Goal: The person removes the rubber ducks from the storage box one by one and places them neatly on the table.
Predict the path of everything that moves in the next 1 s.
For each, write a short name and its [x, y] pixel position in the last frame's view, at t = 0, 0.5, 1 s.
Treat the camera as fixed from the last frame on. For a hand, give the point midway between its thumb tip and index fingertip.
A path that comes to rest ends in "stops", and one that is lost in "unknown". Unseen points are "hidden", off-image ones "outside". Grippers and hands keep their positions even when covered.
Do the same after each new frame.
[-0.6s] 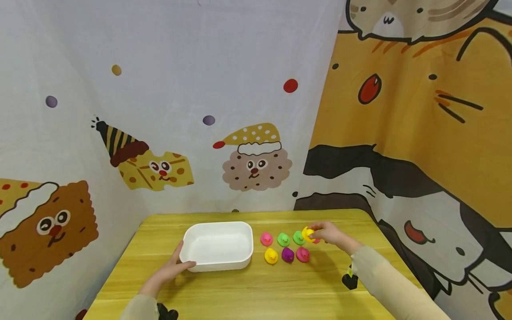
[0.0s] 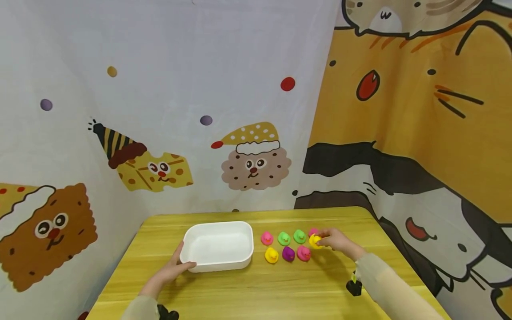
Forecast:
yellow rubber duck: [315, 241] [320, 248] [320, 252]
right hand: [318, 242] [323, 248] [324, 252]

